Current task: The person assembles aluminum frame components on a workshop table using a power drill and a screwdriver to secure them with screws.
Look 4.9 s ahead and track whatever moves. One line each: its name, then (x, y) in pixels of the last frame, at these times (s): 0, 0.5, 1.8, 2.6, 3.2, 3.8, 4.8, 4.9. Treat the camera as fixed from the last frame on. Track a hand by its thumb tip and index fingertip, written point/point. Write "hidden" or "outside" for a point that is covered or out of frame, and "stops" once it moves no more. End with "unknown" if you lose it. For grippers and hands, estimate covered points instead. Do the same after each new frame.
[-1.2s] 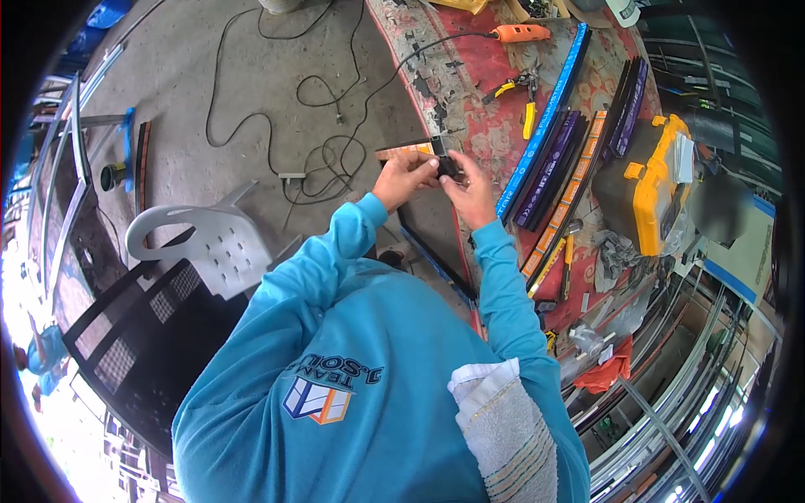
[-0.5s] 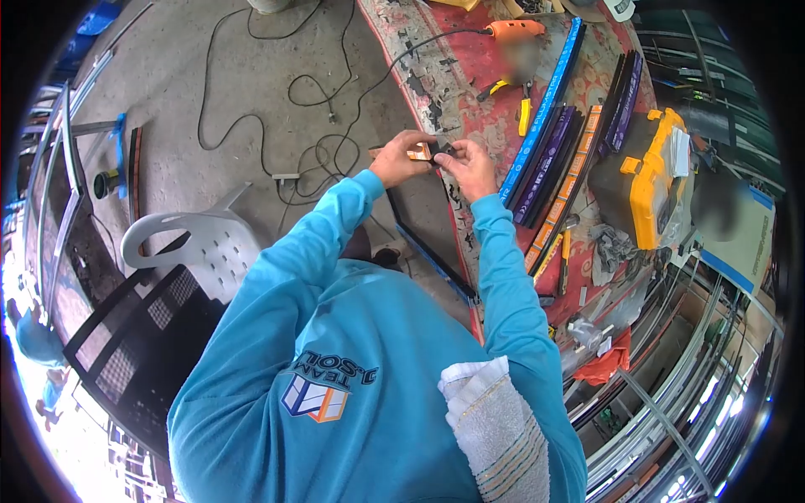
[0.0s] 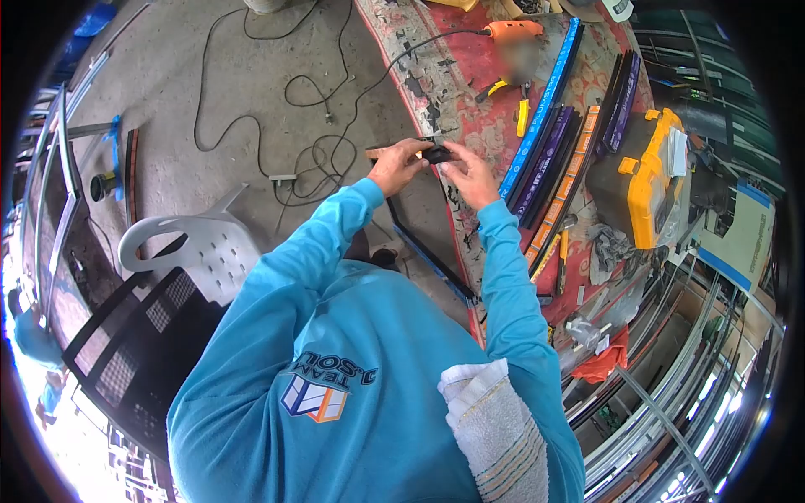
black aluminum frame with orange tape: (425, 226) (423, 229) (422, 223) (422, 227) (425, 229) (420, 229) (437, 229) (443, 229)
small black plastic fitting: (436, 153) (443, 155) (436, 146) (435, 147) (433, 149) (413, 155) (438, 158) (442, 158)
left hand: (425, 163)/(430, 147) (420, 168)/(416, 138) (430, 166)/(426, 133) (433, 145)/(425, 137) (434, 144)/(425, 139) (407, 146)/(405, 143) (438, 147)/(433, 137) (442, 148)/(439, 136)
right hand: (445, 164)/(447, 145) (449, 165)/(452, 148) (435, 150)/(445, 148) (439, 146)/(439, 149) (437, 147)/(438, 150) (424, 150)/(418, 152) (449, 297)/(458, 280) (451, 299)/(458, 283)

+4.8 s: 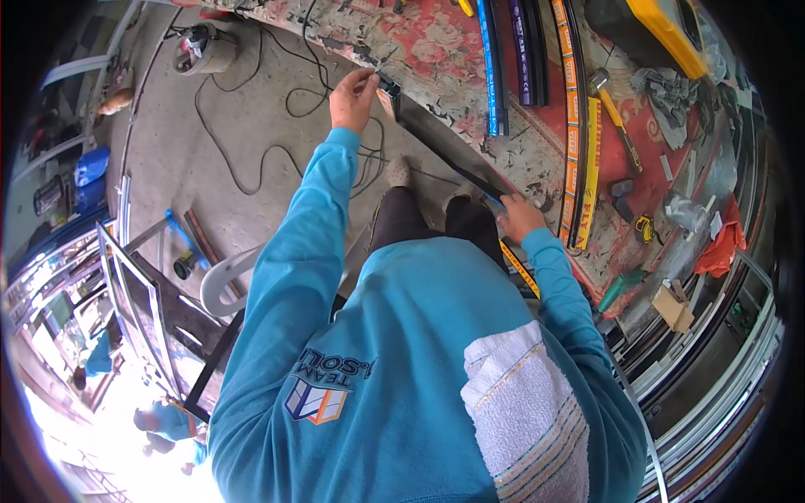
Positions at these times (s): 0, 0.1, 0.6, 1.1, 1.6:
black aluminum frame with orange tape: (440, 153) (444, 150) (455, 139) (456, 136) (434, 139)
left hand: (377, 77)/(372, 72) (382, 76)/(376, 67) (392, 87)/(370, 70) (391, 89)/(371, 71) (395, 99)/(371, 72)
right hand: (502, 221)/(506, 198) (503, 223)/(505, 201) (514, 228)/(515, 208) (501, 214)/(502, 197) (389, 91)/(385, 70)

